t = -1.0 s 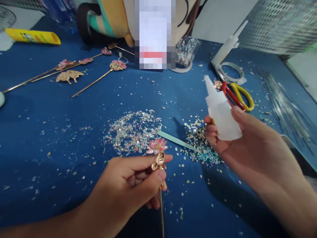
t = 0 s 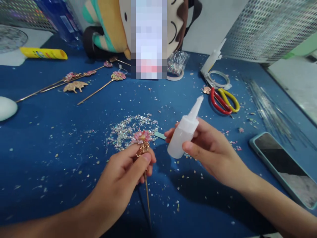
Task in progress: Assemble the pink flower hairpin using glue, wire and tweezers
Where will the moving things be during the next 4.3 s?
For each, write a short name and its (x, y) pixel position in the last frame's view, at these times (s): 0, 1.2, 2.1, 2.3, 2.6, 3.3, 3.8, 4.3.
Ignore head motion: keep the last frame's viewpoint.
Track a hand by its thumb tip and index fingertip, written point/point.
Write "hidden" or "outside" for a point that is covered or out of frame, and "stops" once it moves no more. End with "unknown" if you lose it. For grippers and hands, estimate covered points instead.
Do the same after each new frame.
pink flower hairpin with gold ornament: (144, 149) (144, 151) (150, 155) (150, 154) (150, 154) (150, 155) stops
translucent glue bottle with yellow label: (183, 134) (241, 160) hidden hidden (169, 112) (164, 120) hidden hidden
left hand: (154, 155)/(156, 165) (170, 157)/(157, 159) (171, 167)/(165, 154) (166, 160)/(165, 151) (160, 159)/(165, 155) (158, 158)/(166, 160) (159, 162)/(166, 159) (158, 161)/(166, 161)
right hand: (176, 143)/(176, 132) (220, 185)/(218, 149) unknown

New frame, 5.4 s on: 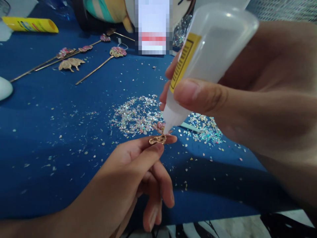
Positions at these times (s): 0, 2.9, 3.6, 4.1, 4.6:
pink flower hairpin with gold ornament: (158, 139) (142, 126) (148, 129) (152, 131) (153, 136)
translucent glue bottle with yellow label: hidden (223, 49) (181, 75) (183, 78) (183, 78)
short thin wire piece: hidden (176, 112) (176, 112) (215, 97) (215, 100)
left hand: (162, 142)/(173, 137) (146, 123)/(160, 125) (162, 128)/(165, 144) (178, 133)/(166, 145) (164, 137)/(162, 148)

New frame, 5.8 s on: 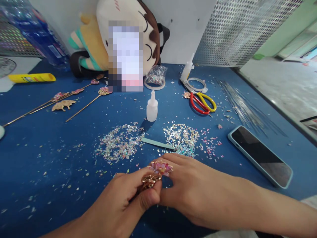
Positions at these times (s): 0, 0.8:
pink flower hairpin with gold ornament: (152, 178) (142, 166)
left hand: (161, 186)/(150, 209) (160, 163)/(142, 195)
right hand: (160, 191)/(160, 200) (173, 130)/(171, 139)

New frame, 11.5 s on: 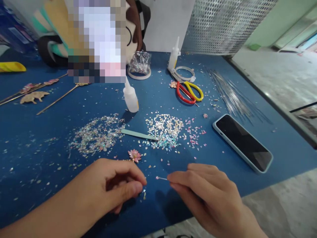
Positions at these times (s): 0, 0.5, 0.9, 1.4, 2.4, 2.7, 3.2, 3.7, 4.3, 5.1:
mint green tweezers: (139, 135) (139, 135) (139, 135) (139, 135) (155, 102) (160, 109) (140, 124) (138, 127) (144, 132) (142, 128)
short thin wire piece: (162, 178) (153, 195) (151, 196) hidden hidden hidden hidden hidden hidden hidden
right hand: (178, 182)/(169, 186) (168, 189)/(162, 206) (172, 191)/(160, 203) (154, 145)/(155, 151) (147, 118)/(152, 116) (153, 121)/(151, 117) (136, 134)/(131, 127) (134, 135)/(140, 134) (134, 136)/(137, 140) (132, 129)/(141, 134)

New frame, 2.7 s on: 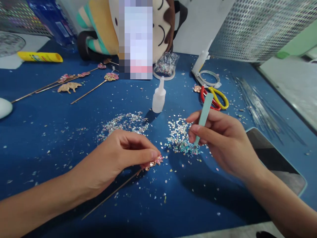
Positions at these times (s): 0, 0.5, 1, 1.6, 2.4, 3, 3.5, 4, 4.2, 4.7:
mint green tweezers: (203, 119) (191, 135) (187, 137) (199, 145) (189, 137) (187, 138) (188, 139) (187, 137) stops
left hand: (163, 156)/(163, 162) (170, 159)/(173, 170) (167, 149)/(171, 156) (177, 133)/(175, 139) (171, 147)/(169, 145) (169, 159)/(164, 163) (168, 157)/(164, 162) (167, 155)/(166, 159) (163, 153)/(163, 160) (162, 153)/(157, 159)
right hand: (189, 128)/(188, 125) (178, 142)/(176, 135) (178, 143)/(181, 142) (177, 144)/(180, 148) (173, 135)/(180, 141) (172, 140)/(179, 148) (172, 140)/(180, 145) (171, 138)/(179, 143) (172, 137)/(178, 142) (171, 136)/(177, 141)

